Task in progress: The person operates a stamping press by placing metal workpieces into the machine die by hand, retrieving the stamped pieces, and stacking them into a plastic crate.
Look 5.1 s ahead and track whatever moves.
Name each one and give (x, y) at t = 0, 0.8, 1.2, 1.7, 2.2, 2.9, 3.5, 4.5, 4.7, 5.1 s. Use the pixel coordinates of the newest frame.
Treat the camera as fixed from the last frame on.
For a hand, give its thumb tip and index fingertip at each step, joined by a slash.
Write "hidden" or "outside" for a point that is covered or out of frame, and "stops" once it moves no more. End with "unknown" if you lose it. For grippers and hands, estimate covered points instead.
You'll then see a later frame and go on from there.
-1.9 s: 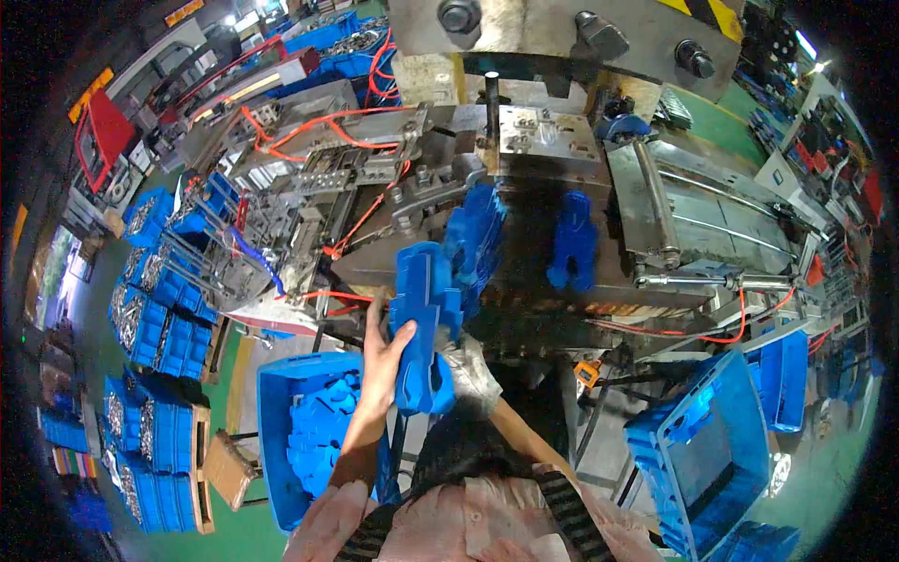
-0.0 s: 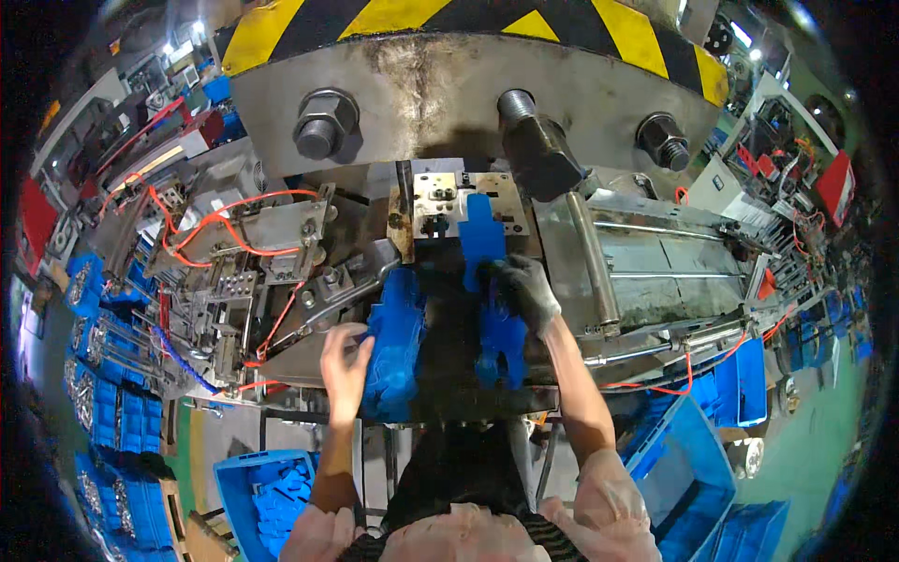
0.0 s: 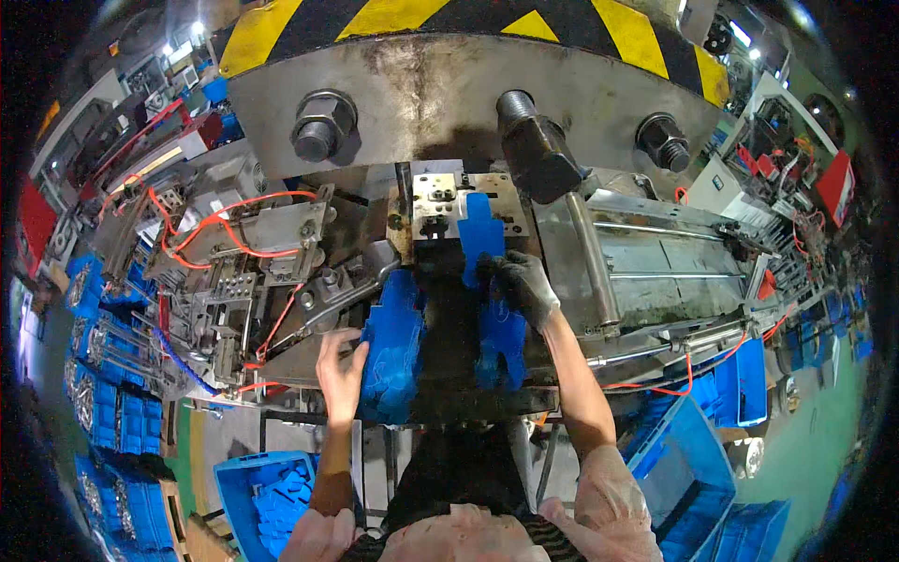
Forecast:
flat blue metal workpiece: (480, 240) (482, 228) (484, 226) (481, 227) (462, 246) (494, 342) stops
flat blue metal workpiece: hidden hidden hidden hidden hidden (380, 323) (472, 271) (479, 226) (461, 229) (469, 227)
left hand: (367, 347)/(360, 337) (389, 358)/(368, 333) (381, 354)/(362, 335) (374, 357)/(357, 346) (361, 358)/(350, 346) (360, 364)/(364, 365) (423, 350)/(415, 344) (377, 362)/(355, 343) stops
right hand: (493, 266)/(490, 272) (481, 258)/(482, 259) (487, 257)/(487, 255) (480, 250)/(481, 259) (489, 246)/(482, 249) (526, 318)/(522, 323) (482, 325)/(480, 316) (476, 261)/(473, 261) (472, 255)/(472, 259) (476, 265)/(475, 256)

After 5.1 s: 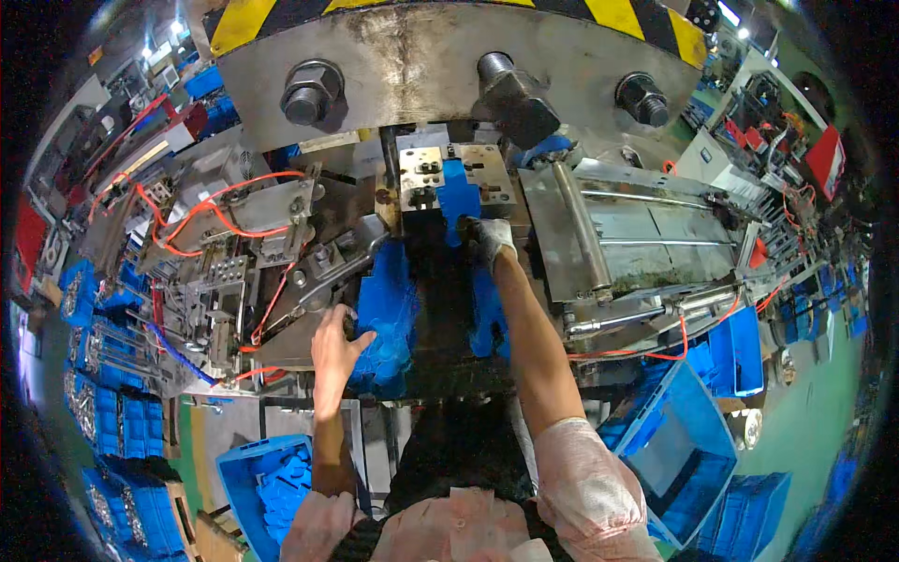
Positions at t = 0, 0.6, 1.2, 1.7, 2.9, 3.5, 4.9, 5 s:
flat blue metal workpiece: (458, 201) (451, 201) (457, 203) (454, 217) (493, 308) stops
flat blue metal workpiece: hidden hidden (376, 305) (398, 309) (458, 205) (461, 201) (456, 214) (469, 205)
left hand: (369, 335)/(348, 317) (362, 335)/(345, 325) (350, 330)/(351, 333) (383, 341)/(386, 343) (373, 336)/(352, 318) (369, 335)/(349, 319) (386, 338)/(385, 343) (385, 339)/(385, 341)
right hand: (467, 237)/(465, 229) (460, 223)/(465, 231) (460, 224)/(464, 233) (476, 204)/(472, 212) (464, 223)/(463, 233) (470, 223)/(473, 232) (491, 230)/(489, 227) (490, 218)/(486, 214)

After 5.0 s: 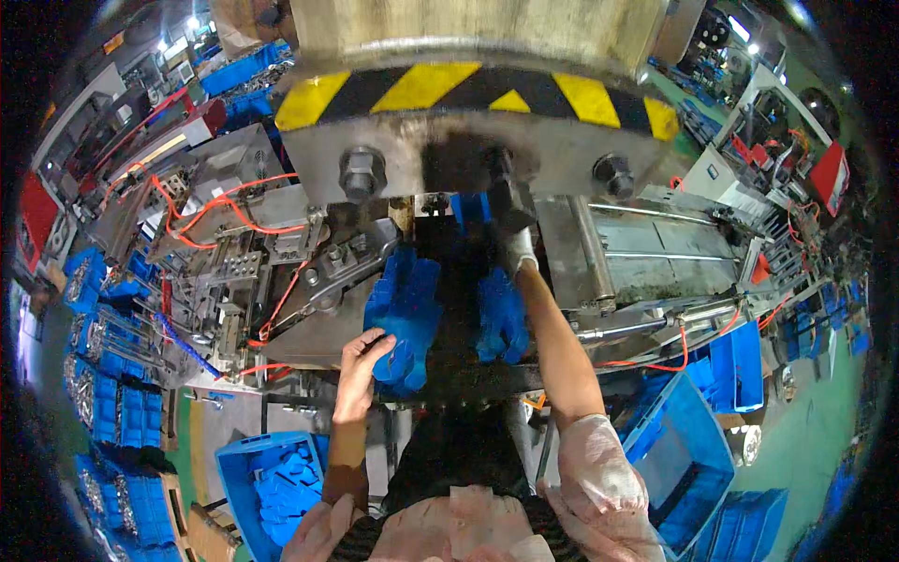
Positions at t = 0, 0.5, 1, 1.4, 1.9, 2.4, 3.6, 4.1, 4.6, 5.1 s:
flat blue metal workpiece: (471, 212) (490, 309) (490, 309) (490, 309) (490, 309) (490, 309) hidden hidden hidden hidden
flat blue metal workpiece: (407, 312) (413, 314) (470, 219) (455, 207) (468, 207) (462, 207) (495, 310) stops
flat blue metal workpiece: hidden hidden hidden hidden hidden (388, 311) (413, 311) (452, 251) (459, 208) (458, 208)
left hand: (387, 341)/(387, 342) (397, 339)/(397, 336) (383, 332)/(362, 310) (373, 340)/(348, 321) (367, 341)/(348, 326) (374, 338)/(373, 342) (397, 336)/(397, 338) (412, 323)/(406, 313) (370, 341)/(353, 323) (371, 341)/(352, 323)
right hand: (490, 226)/(486, 221) (527, 323)/(531, 317) (474, 239)/(470, 247) (462, 233)/(465, 240) (467, 240)/(465, 238) (467, 241)/(464, 238) (528, 311)/(525, 322) (470, 293)/(470, 294) (462, 232)/(466, 241) (466, 240)/(468, 239)

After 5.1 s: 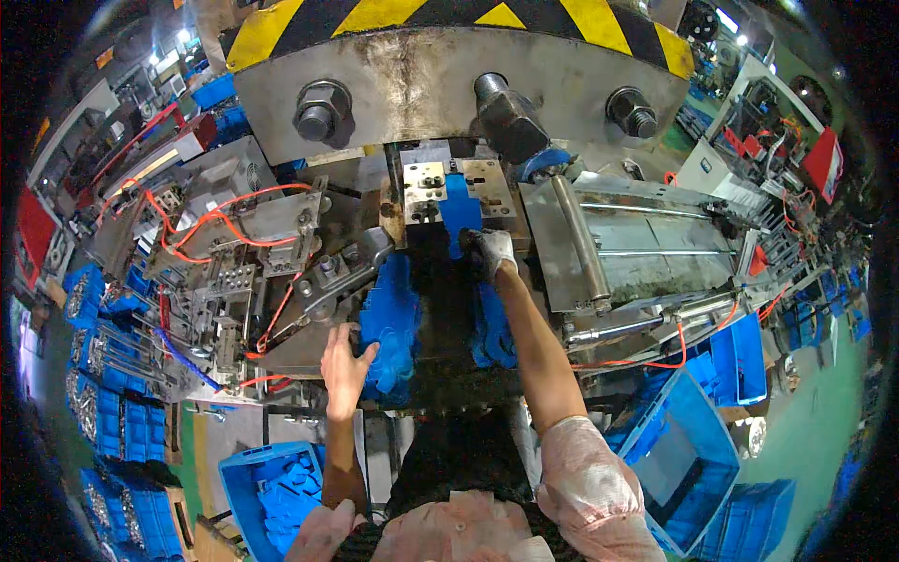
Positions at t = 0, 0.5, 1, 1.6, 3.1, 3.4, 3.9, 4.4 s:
flat blue metal workpiece: (459, 214) (463, 213) (467, 213) (464, 220) (491, 317) stops
flat blue metal workpiece: hidden hidden (387, 313) (418, 310) (459, 215) (460, 214) (455, 215) (479, 223)
left hand: (373, 347)/(354, 330) (363, 345)/(345, 328) (351, 340)/(351, 342) (393, 339)/(398, 345) (376, 351)/(356, 331) (374, 347)/(353, 327) (367, 346)/(348, 331) (356, 337)/(357, 345)
right hand: (468, 245)/(469, 244) (462, 243)/(464, 243) (466, 236)/(468, 243) (497, 222)/(495, 220) (462, 244)/(463, 246) (469, 249)/(465, 242) (463, 243)/(470, 248) (477, 231)/(477, 231)

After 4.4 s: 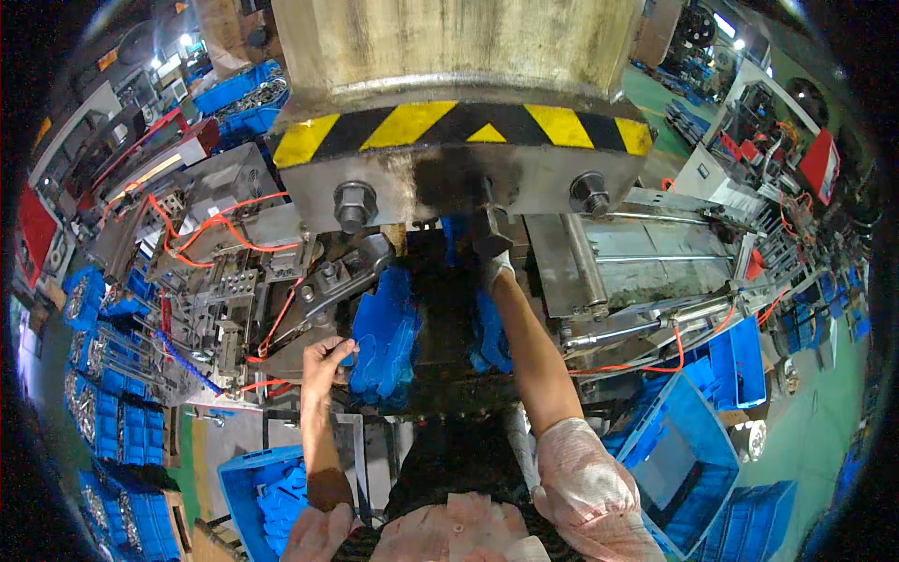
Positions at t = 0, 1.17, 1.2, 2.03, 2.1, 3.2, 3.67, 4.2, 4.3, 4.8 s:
flat blue metal workpiece: (457, 235) (468, 327) (468, 327) (468, 327) (468, 327) (468, 327) hidden hidden hidden hidden
flat blue metal workpiece: (381, 325) (426, 287) (423, 275) (430, 224) (435, 225) (423, 240) (465, 317) stops
flat blue metal workpiece: hidden hidden hidden hidden hidden (359, 343) (377, 327) (431, 267) (444, 239) (445, 222)
left hand: (343, 350)/(344, 357) (414, 347)/(413, 343) (410, 344)/(406, 338) (355, 359)/(337, 346) (354, 360)/(336, 347) (344, 367)/(340, 368) (362, 354)/(364, 362) (398, 343)/(388, 331) (372, 349)/(359, 337) (358, 364)/(341, 353)
right hand: (455, 242)/(455, 242) (461, 327)/(458, 322) (458, 311)/(454, 313) (443, 255)/(445, 255) (444, 257)/(445, 255) (449, 243)/(443, 247) (510, 322)/(507, 327) (456, 298)/(455, 299) (458, 265)/(458, 271) (447, 249)/(452, 258)

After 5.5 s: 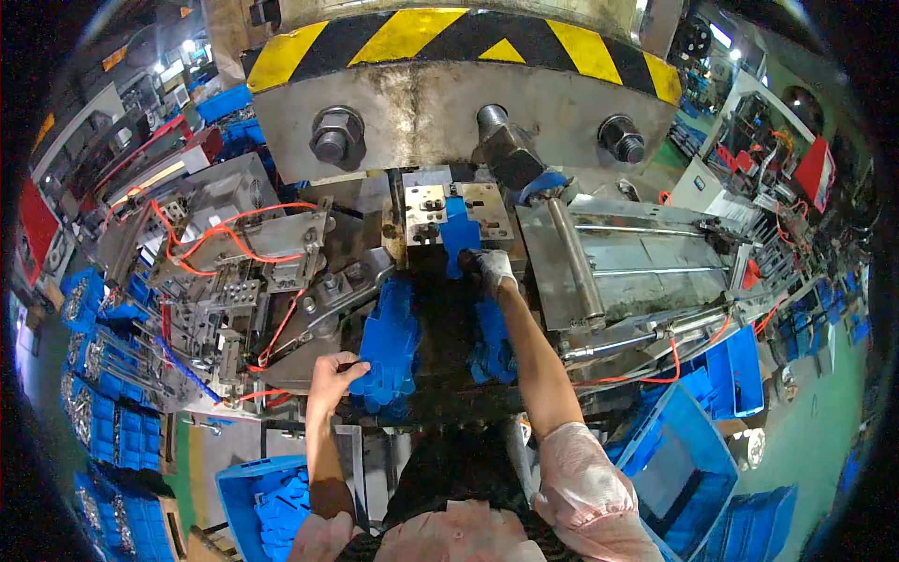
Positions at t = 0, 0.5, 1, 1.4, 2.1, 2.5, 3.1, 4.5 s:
flat blue metal workpiece: (459, 235) (456, 247) (445, 240) (499, 327) (499, 327) (499, 327) (499, 327) hidden
flat blue metal workpiece: (389, 337) (398, 332) (395, 340) (410, 332) (470, 236) (436, 239) (472, 233) (492, 325)
flat blue metal workpiece: hidden hidden hidden hidden hidden hidden (393, 336) (408, 321)
left hand: (363, 367)/(358, 368) (384, 358)/(389, 362) (387, 362)/(392, 367) (389, 360)/(395, 366) (381, 372)/(361, 355) (377, 372)/(352, 354) (357, 366)/(346, 359) (401, 360)/(405, 362)
right hand: (465, 254)/(465, 260) (478, 258)/(477, 262) (482, 254)/(479, 258) (529, 339)/(531, 341) (471, 262)/(470, 270) (468, 269)/(469, 272) (467, 262)/(466, 264) (490, 370)/(493, 361)

